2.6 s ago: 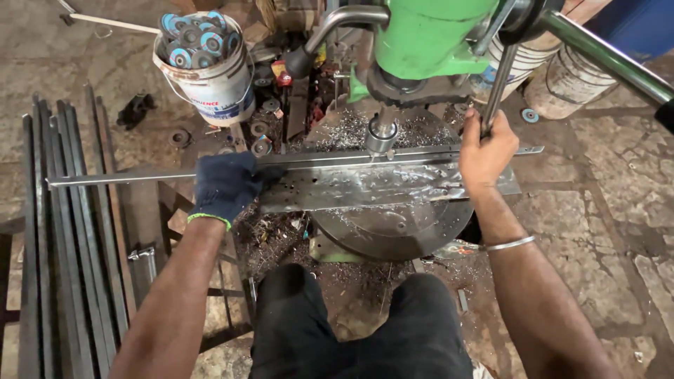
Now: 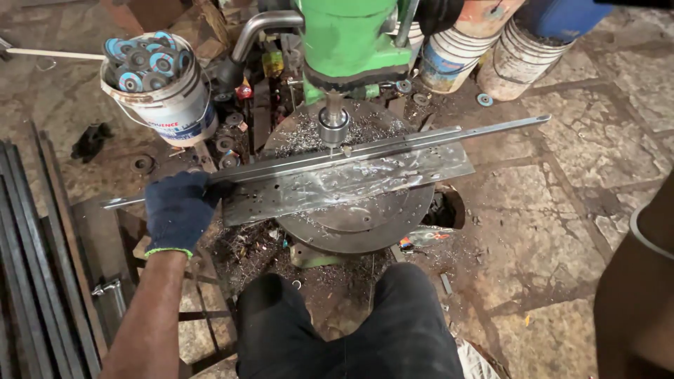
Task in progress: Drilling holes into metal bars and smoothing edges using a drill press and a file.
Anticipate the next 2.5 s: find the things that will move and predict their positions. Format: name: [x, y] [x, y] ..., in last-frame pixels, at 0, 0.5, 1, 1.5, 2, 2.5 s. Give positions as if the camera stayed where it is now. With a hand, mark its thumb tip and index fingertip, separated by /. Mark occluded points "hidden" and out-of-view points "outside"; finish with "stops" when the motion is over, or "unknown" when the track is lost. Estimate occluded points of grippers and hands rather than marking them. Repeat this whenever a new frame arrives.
long square metal bar: [335, 159] [345, 161] [347, 158] [350, 161] stops
drill press feed handle: hidden hidden [489, 61] [483, 68] [481, 72] [461, 83]
left hand: [229, 187]/[208, 188] [233, 182]/[222, 180] [236, 182]/[210, 189] [236, 185]/[207, 191] [238, 188]/[219, 191] [235, 188]/[221, 188]

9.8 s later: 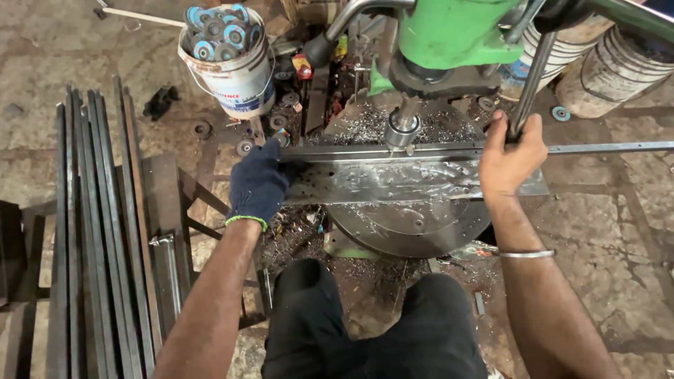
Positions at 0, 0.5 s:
drill press feed handle: [535, 72] [527, 61]
right hand: [500, 112]/[509, 132] [493, 97]/[503, 104]

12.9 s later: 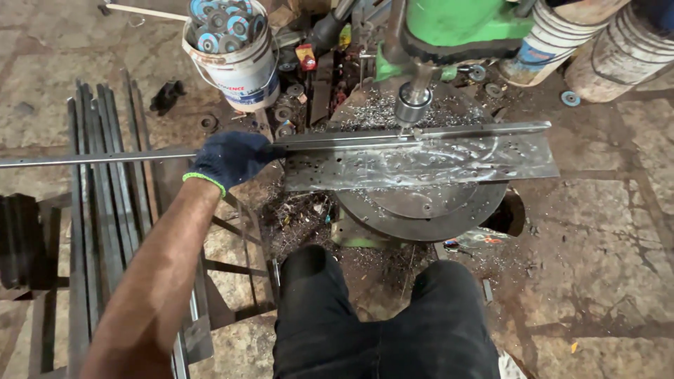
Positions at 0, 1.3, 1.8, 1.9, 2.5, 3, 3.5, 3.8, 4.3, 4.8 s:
drill press feed handle: hidden hidden hidden hidden [617, 46] [630, 34] [598, 52] [589, 51] [539, 48] [543, 40]

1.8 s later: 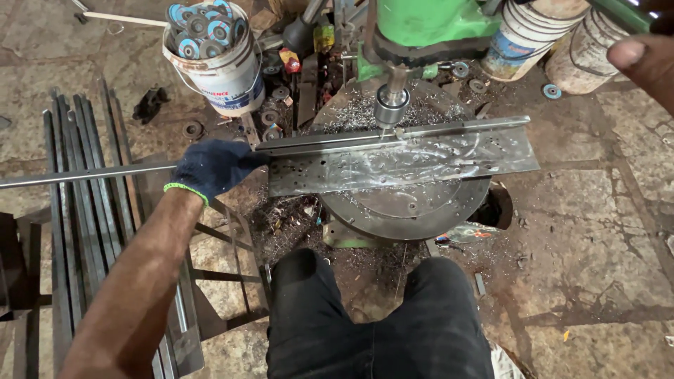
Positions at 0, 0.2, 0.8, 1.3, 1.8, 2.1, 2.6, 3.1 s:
drill press feed handle: hidden hidden [587, 46] [599, 33] [569, 52] [560, 52] [516, 49] [519, 41]

